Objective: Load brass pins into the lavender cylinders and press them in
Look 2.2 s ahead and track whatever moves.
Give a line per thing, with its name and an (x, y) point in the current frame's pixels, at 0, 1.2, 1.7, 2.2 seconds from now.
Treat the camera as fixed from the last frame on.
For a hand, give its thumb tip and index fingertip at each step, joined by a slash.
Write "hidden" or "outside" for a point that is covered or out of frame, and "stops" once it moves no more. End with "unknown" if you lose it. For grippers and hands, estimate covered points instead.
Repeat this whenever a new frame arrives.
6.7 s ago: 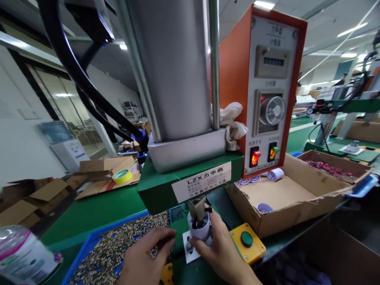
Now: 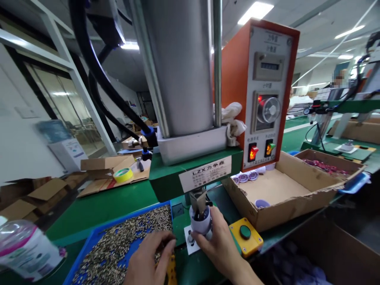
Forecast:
right hand: (197, 231)/(201, 210) (238, 243)/(235, 231) unknown

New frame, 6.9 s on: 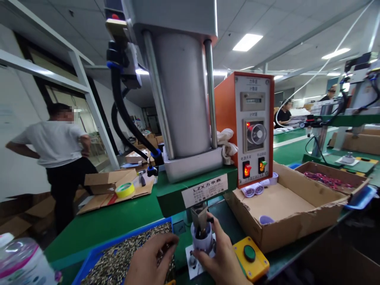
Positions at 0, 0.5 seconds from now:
left hand: (175, 239)/(180, 238) (199, 227)/(200, 224)

